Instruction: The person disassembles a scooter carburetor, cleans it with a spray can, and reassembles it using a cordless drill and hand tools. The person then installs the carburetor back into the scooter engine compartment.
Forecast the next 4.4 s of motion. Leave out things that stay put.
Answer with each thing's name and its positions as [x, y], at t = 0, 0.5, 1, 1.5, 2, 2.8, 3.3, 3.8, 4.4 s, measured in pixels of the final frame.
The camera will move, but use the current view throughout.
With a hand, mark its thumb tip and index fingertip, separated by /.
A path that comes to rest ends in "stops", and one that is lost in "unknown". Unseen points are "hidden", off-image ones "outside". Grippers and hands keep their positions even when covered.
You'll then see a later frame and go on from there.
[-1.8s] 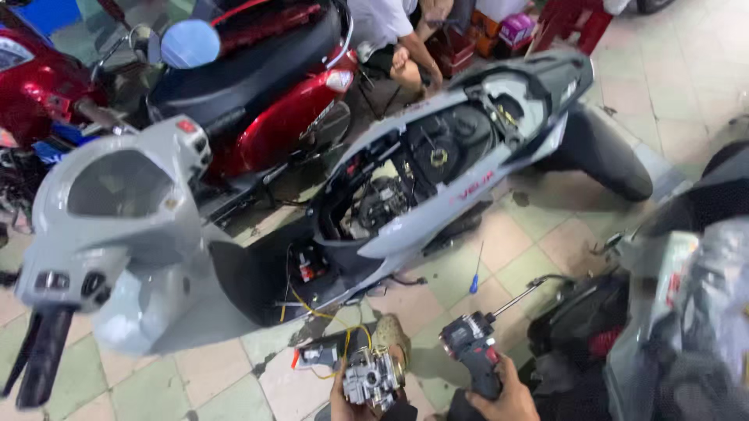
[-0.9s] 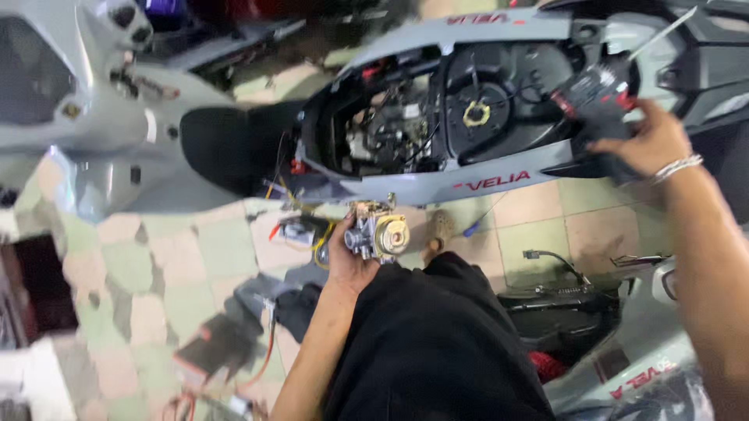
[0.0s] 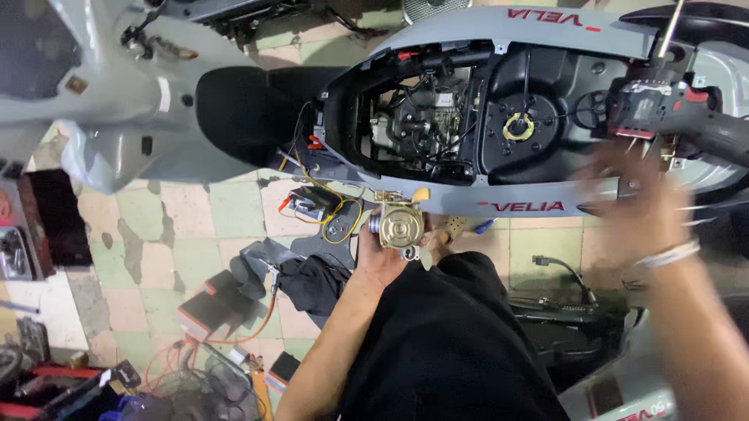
silver and brass carburetor: [398, 225] [384, 145] [369, 139] [366, 127] [364, 130] [365, 129] [362, 129] [363, 137] [357, 130]
left hand: [381, 208]/[411, 208] [366, 137]/[382, 141] [358, 148]/[370, 150] [348, 116]/[373, 119] [346, 117]/[372, 121] [346, 116]/[370, 118] [343, 118]/[367, 120] [342, 125]/[362, 126] [339, 120]/[362, 120]
right hand: [584, 187]/[598, 164] [386, 146]/[408, 114] [378, 135]/[393, 113] [420, 178]/[427, 178] [421, 168]/[428, 171] [419, 164]/[428, 167] [419, 165]/[437, 165] [437, 165]/[445, 162] [454, 167]/[460, 169]

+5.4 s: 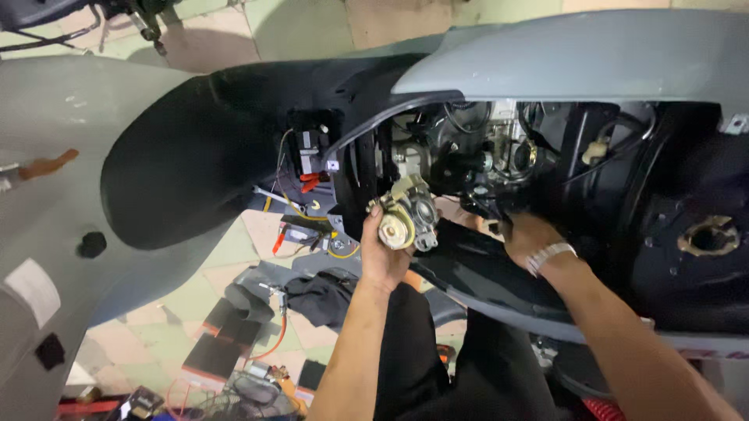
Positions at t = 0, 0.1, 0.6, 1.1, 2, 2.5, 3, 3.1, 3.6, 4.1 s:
silver and brass carburetor: [406, 216] [404, 211] [402, 215] [410, 222] [447, 226] [455, 208] [473, 206] stops
black rubber fuel hose: hidden hidden [484, 213] [494, 220] [506, 225] [541, 232] [525, 242] [524, 242] [528, 240] [534, 238]
left hand: [374, 203]/[403, 192] [374, 206]/[400, 196] [371, 206]/[399, 196] [375, 212]/[411, 196] [397, 214]/[450, 194] [413, 207]/[457, 190] [448, 220]/[471, 183] [449, 222]/[469, 184] [445, 227]/[460, 190] [455, 231]/[453, 190]
right hand: [501, 225]/[503, 222] [490, 218]/[496, 213] [491, 208]/[497, 206] [510, 245]/[507, 238] [506, 230]/[501, 212] [537, 240]/[530, 232] [531, 247]/[522, 246] [528, 247]/[526, 241] [534, 243]/[530, 245] [538, 245]/[533, 239]

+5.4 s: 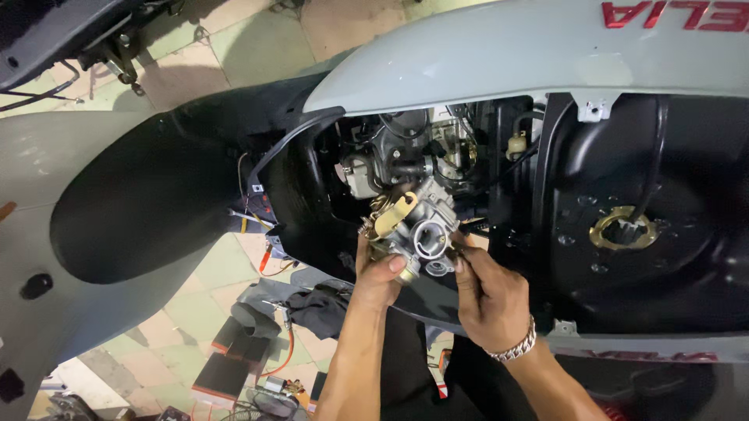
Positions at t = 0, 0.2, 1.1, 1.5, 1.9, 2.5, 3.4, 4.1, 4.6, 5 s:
silver and brass carburetor: [415, 230] [410, 234] [419, 239] [402, 242] [397, 241] [401, 243] [354, 234] [345, 236] stops
black rubber fuel hose: [459, 249] [453, 252] [457, 255] [444, 252] [443, 249] [442, 250] [409, 254] stops
throttle cable with metal elbow: hidden hidden hidden hidden hidden hidden [460, 225] [456, 222] [454, 234] [483, 214]
left hand: [402, 258]/[402, 199] [404, 262]/[401, 203] [406, 260]/[396, 213] [392, 271]/[381, 225] [377, 268]/[380, 218] [380, 270]/[384, 225] [335, 249]/[343, 228] [324, 242]/[335, 226] stops
right hand: [459, 259]/[457, 252] [448, 266]/[450, 260] [448, 269]/[449, 271] [438, 267]/[440, 254] [436, 264]/[440, 268] [438, 263]/[441, 259] [462, 237]/[463, 220] [449, 224]/[462, 187] [448, 242]/[456, 231] [487, 218]/[506, 185]

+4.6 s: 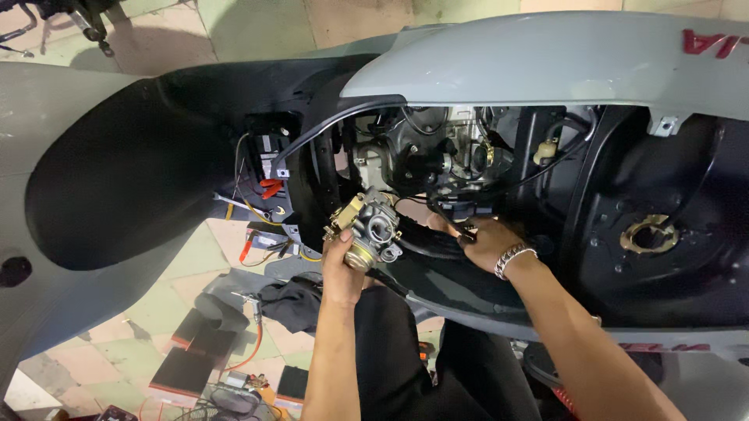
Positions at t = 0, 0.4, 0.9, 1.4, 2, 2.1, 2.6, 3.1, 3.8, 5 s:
silver and brass carburetor: [366, 232] [364, 227] [363, 229] [401, 235] [437, 243] [444, 244] [450, 246] [461, 245] [460, 251] [437, 248]
throttle cable with metal elbow: [466, 233] [507, 216] [478, 211] [482, 233] [516, 251] [541, 278] [539, 251] [518, 240] [505, 232] [491, 204]
left hand: [345, 234]/[355, 219] [342, 231]/[353, 216] [344, 231]/[354, 214] [432, 266]/[392, 200] [445, 278]/[435, 205] [449, 277]/[440, 207] [455, 281]/[449, 210] [461, 278]/[451, 203] [447, 287]/[459, 218] [439, 286]/[440, 210]
right hand: [461, 241]/[466, 230] [512, 220]/[533, 189] [475, 216]/[486, 200] [496, 243]/[482, 227] [541, 267]/[520, 222] [558, 261]/[537, 227] [565, 253]/[547, 249] [501, 241]/[501, 227] [491, 236]/[495, 227] [465, 218]/[464, 207]

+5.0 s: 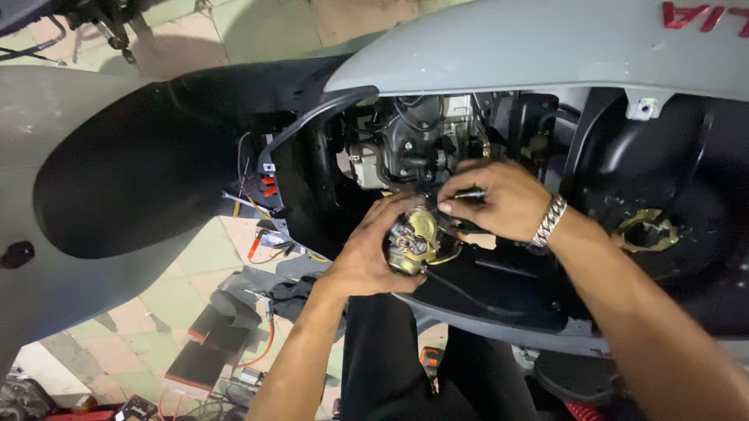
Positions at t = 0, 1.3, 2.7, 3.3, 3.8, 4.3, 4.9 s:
silver and brass carburetor: [414, 240] [393, 217] [388, 212] [389, 212] [393, 209] [399, 201] [409, 197]
throttle cable with metal elbow: [470, 195] [453, 198] [449, 198] [445, 198] [444, 190] [448, 183] [458, 178]
left hand: [417, 279]/[417, 201] [413, 252]/[392, 187] [410, 245]/[383, 185] [413, 244]/[385, 190] [420, 240]/[384, 181] [423, 233]/[388, 170] [433, 227]/[387, 162]
right hand: [443, 209]/[444, 198] [447, 203]/[444, 191] [446, 205]/[443, 190] [445, 204]/[443, 211] [450, 196]/[447, 184] [446, 192]/[444, 183] [423, 211]/[435, 164]

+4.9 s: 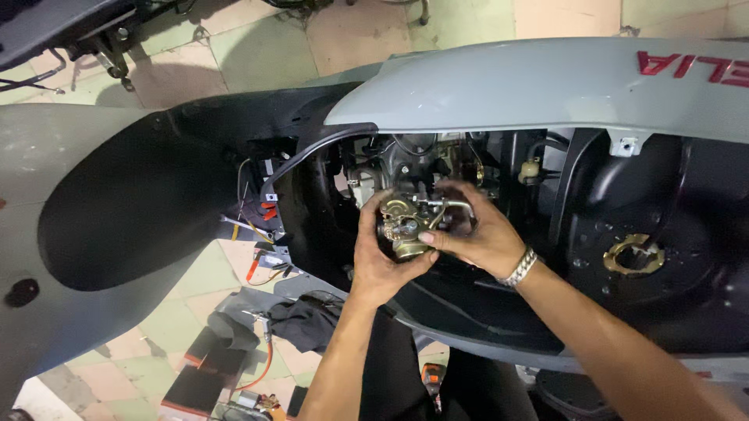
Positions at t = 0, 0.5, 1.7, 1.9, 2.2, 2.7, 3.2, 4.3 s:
silver and brass carburetor: [410, 225] [425, 255] [430, 273] [428, 277] [435, 292] [438, 292] [435, 290] [437, 286]
throttle cable with metal elbow: [456, 205] [472, 230] [458, 238] [455, 237] [452, 261] stops
left hand: [434, 255]/[388, 192] [417, 302]/[410, 233] [432, 263]/[434, 245] [429, 264]/[431, 248] [440, 282]/[442, 264] [438, 284]/[436, 271] [432, 281]/[429, 267] [434, 281]/[431, 264]
right hand: [424, 239]/[434, 191] [424, 277]/[437, 231] [406, 295]/[429, 236] [437, 269]/[424, 237] [468, 246]/[431, 240] [467, 244]/[426, 237] [463, 248]/[429, 238] [461, 247]/[429, 239]

